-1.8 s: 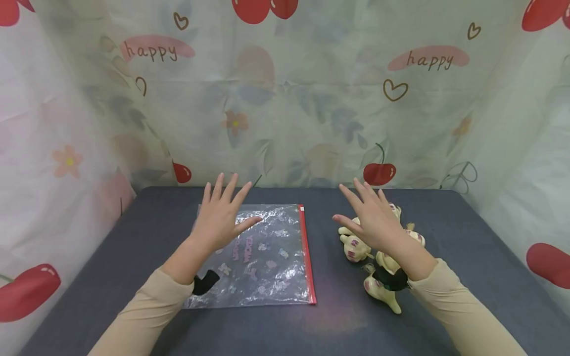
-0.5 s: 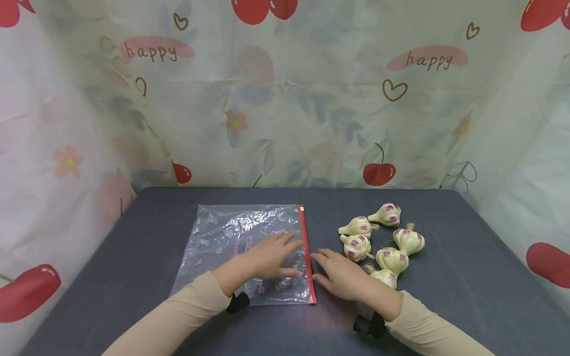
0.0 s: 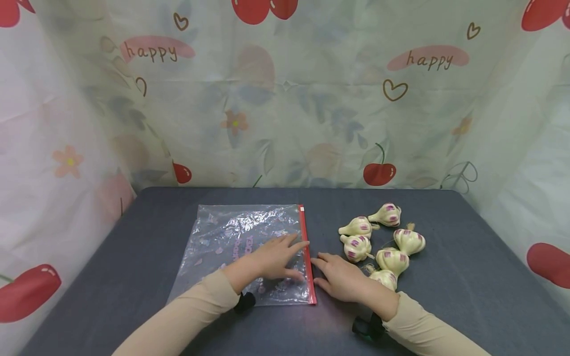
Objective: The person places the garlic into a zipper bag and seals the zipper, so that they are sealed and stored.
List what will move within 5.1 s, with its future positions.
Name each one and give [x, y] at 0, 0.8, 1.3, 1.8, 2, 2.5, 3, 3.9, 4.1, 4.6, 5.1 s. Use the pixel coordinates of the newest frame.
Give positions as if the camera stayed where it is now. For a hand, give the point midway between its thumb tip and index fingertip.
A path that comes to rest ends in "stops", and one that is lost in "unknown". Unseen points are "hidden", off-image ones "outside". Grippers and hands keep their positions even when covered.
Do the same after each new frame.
left hand: [306, 256] [304, 262] [300, 260] [295, 246] [289, 246] [280, 244] [284, 242] stops

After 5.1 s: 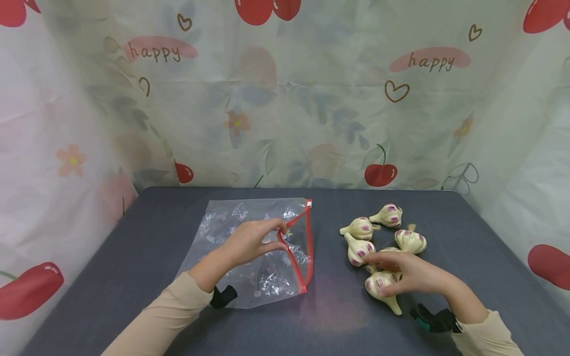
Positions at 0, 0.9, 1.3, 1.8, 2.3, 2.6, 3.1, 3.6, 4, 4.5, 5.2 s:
white and purple garlic bulb: [382, 287] [382, 280] [379, 268] [366, 257] [354, 244] [350, 240] [340, 234] [326, 231] [317, 230] [308, 231] [299, 232]
left hand: [286, 240] [285, 238] [285, 237] [284, 236] [284, 233] [284, 232] [284, 232] [284, 231] [284, 231] [285, 229] [287, 227]
right hand: [367, 270] [368, 267] [368, 258] [358, 249] [349, 239] [346, 234] [337, 228] [324, 225] [316, 223] [307, 223] [297, 224]

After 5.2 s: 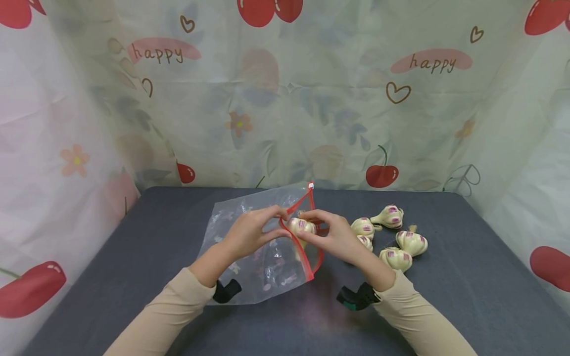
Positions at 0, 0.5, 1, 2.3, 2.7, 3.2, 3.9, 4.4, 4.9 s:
white and purple garlic bulb: [301, 232] [289, 242] [264, 257] stops
right hand: [298, 224] [295, 223] [299, 226] [350, 229] [351, 233] stops

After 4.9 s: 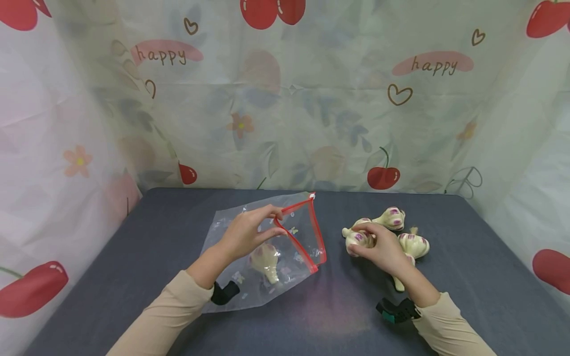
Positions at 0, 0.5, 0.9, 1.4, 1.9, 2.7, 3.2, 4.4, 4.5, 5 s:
white and purple garlic bulb: [358, 241] [357, 234] [355, 231] [353, 227] [347, 227] [336, 227] [326, 231] [312, 233] stops
right hand: [348, 236] [349, 230] [348, 227] [347, 223] [344, 221] [336, 222] [327, 226] [312, 230] stops

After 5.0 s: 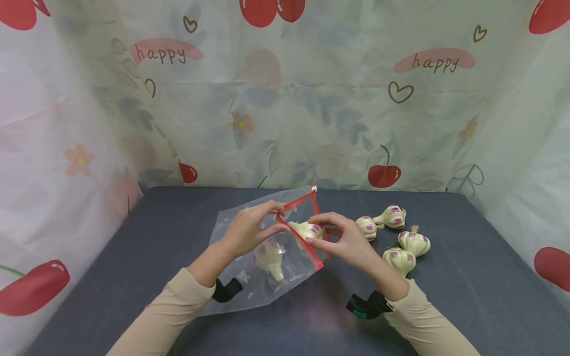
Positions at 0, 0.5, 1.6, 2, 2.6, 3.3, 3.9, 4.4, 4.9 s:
white and purple garlic bulb: [308, 233] [304, 237] [281, 261] stops
right hand: [308, 230] [305, 231] [305, 232] [312, 231] [335, 225] [361, 227] [377, 233] [384, 240] [384, 246]

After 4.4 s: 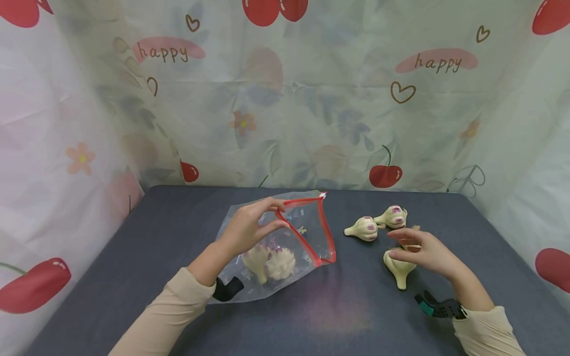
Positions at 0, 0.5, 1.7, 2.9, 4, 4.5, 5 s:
white and purple garlic bulb: [399, 264] [399, 262] [396, 256] [393, 250] [392, 246] [389, 238] [385, 228]
left hand: [286, 220] [287, 219] [287, 219] [283, 211] stops
right hand: [385, 240] [385, 246] [385, 243] [383, 238] [382, 235] [380, 228] [377, 220]

